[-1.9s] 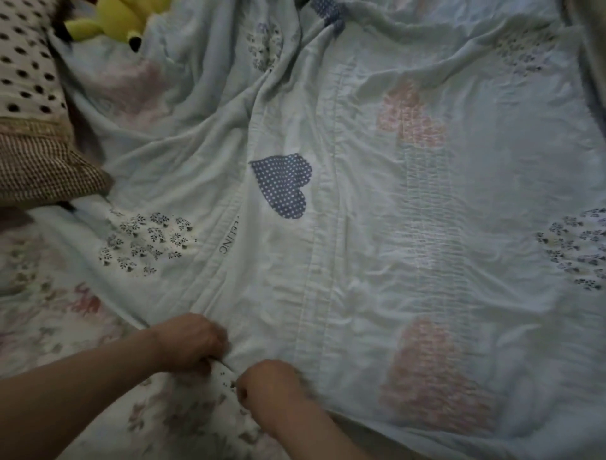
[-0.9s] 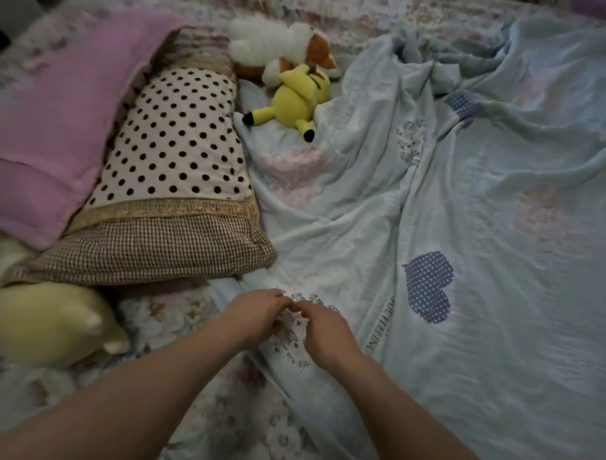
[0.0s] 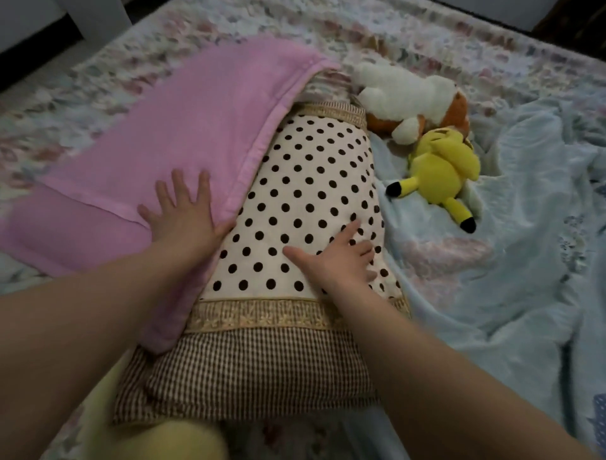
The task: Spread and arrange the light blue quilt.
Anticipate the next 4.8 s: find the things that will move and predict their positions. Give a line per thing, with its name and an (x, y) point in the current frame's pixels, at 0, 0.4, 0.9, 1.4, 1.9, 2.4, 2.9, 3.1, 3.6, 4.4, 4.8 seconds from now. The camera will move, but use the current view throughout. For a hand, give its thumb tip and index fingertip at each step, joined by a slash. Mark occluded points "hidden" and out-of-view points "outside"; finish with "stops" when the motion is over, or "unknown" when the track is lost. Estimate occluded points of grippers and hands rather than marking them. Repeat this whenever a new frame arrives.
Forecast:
polka-dot pillow: (298, 228) (294, 233) (330, 235) (336, 271) (431, 293) outside outside outside stops
pink pillow: (170, 161) (176, 156) (207, 178) stops
pale yellow plush toy: (142, 432) (142, 432) (142, 432) (142, 432) (142, 432) (142, 432) (142, 432) (142, 432) (142, 432) (142, 432) (174, 407)
left hand: (235, 216)/(200, 171) (208, 215)/(208, 175) (299, 204)/(270, 188) (337, 264)/(287, 229) (466, 293)/(487, 240) outside outside outside outside (149, 406)/(93, 358) (125, 439)/(60, 406)
right hand: (286, 246)/(361, 219) (288, 253)/(358, 225) (378, 218)/(388, 188) (375, 269)/(438, 246) (530, 292)/(592, 259) outside outside outside outside (149, 426)/(180, 354) (128, 444)/(171, 390)

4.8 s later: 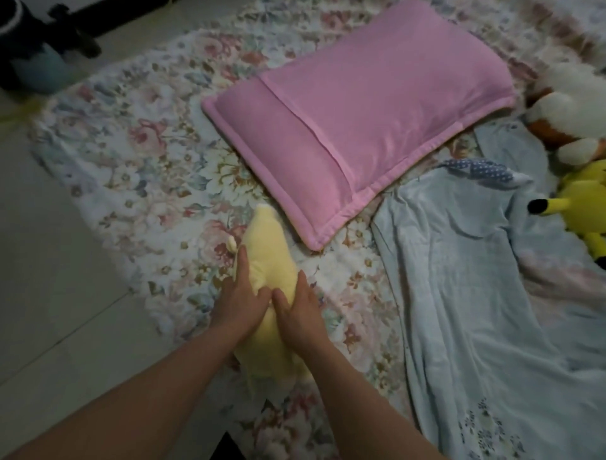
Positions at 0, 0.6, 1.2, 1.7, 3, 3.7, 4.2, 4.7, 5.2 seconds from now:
pink pillow: (365, 114) (365, 114) (365, 114) (365, 114) (365, 114) (339, 138) (345, 147) (332, 168) (357, 236)
pale yellow plush toy: (270, 289) (490, 342) outside outside hidden hidden hidden hidden hidden
left hand: (269, 284)/(240, 241) (530, 347)/(550, 283) outside outside (452, 202)/(460, 162) (364, 98)/(361, 60) (360, 102)/(343, 58) (340, 114)/(354, 89) (381, 170)/(404, 119)
right hand: (277, 287)/(302, 270) (550, 364)/(575, 341) outside unknown

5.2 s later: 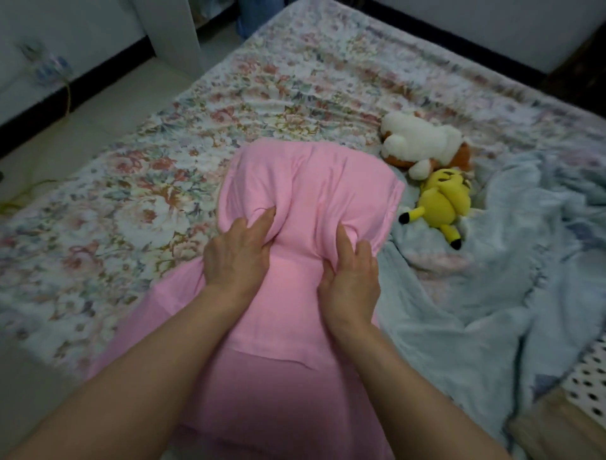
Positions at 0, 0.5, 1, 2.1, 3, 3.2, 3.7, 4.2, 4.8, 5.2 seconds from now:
pink pillow: (289, 280) (476, 362) outside outside stops
Pikachu plush toy: (443, 199) (443, 199) (443, 199) (443, 199) (428, 194) (425, 196) (471, 202) outside outside (562, 244)
left hand: (267, 252)/(270, 218) (559, 398)/(584, 333) unknown
right hand: (328, 268)/(339, 227) outside unknown

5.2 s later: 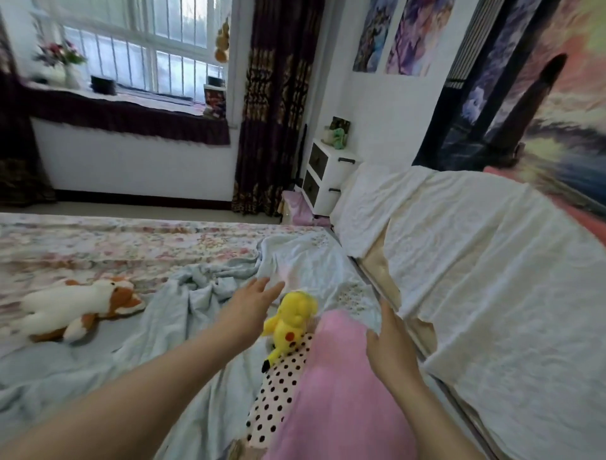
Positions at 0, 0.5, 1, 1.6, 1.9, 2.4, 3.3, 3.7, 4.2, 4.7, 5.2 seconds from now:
white and orange plush dog: (76, 306) (76, 306) (76, 306) (76, 306) (78, 306) (61, 335) (147, 373) (251, 382) (408, 424) (443, 363) (420, 367)
left hand: (258, 305)/(283, 272) (48, 353)/(85, 315) (22, 358)/(31, 323) (41, 347)/(50, 318) (47, 350)/(49, 333) (67, 356)/(72, 351) (92, 354)/(75, 351) (227, 381)/(207, 366) (467, 437)/(438, 409) (498, 373)/(479, 329) outside/(276, 412)
right hand: (371, 329)/(382, 295) (158, 359)/(161, 325) (49, 354)/(58, 325) (65, 339)/(76, 322) (66, 341)/(69, 338) (69, 341)/(78, 349) (116, 385)/(134, 359) (255, 430)/(260, 388) outside (548, 395)/(550, 347) (318, 433)/(309, 369)

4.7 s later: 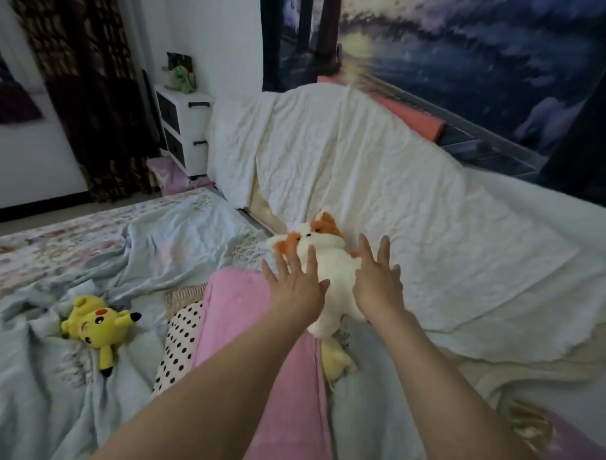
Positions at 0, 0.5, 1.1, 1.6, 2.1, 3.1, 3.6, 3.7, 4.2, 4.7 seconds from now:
light blue quilt: (85, 365) (85, 365) (85, 365) (85, 365) (85, 365) (64, 395) (1, 420) (41, 397) (91, 376) (93, 366)
white and orange plush dog: (327, 275) (312, 286) (312, 286) hidden hidden hidden hidden hidden hidden hidden
left hand: (325, 274)/(306, 240) outside/(122, 411) outside outside outside unknown
right hand: (364, 275)/(361, 234) (154, 414)/(122, 357) outside outside outside outside outside outside outside (8, 439)/(14, 433)

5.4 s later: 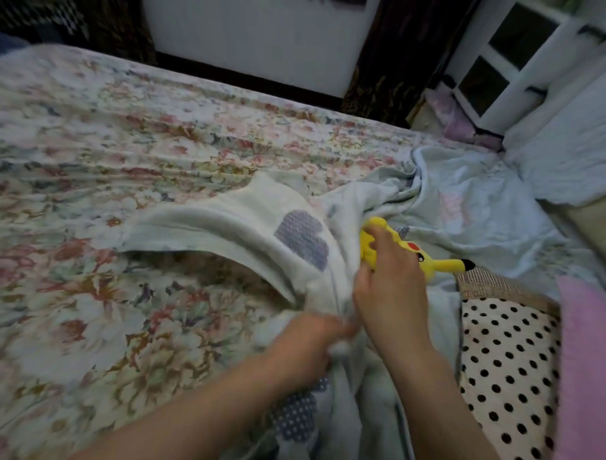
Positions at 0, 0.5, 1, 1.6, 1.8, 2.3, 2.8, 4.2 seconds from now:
light blue quilt: (346, 275) (367, 277) (351, 271) (239, 132) (240, 241) (240, 241) (224, 339) outside
left hand: (334, 358)/(358, 338) (319, 379)/(293, 296) (275, 368)/(298, 339) (107, 44)/outside (104, 135)/(136, 85) (69, 285)/(120, 241) outside/(51, 451) outside
right hand: (361, 268)/(364, 227) (318, 339)/(333, 287) (300, 364)/(300, 340) (162, 78)/(182, 13) (207, 169)/(195, 102) (167, 315)/(145, 247) outside outside

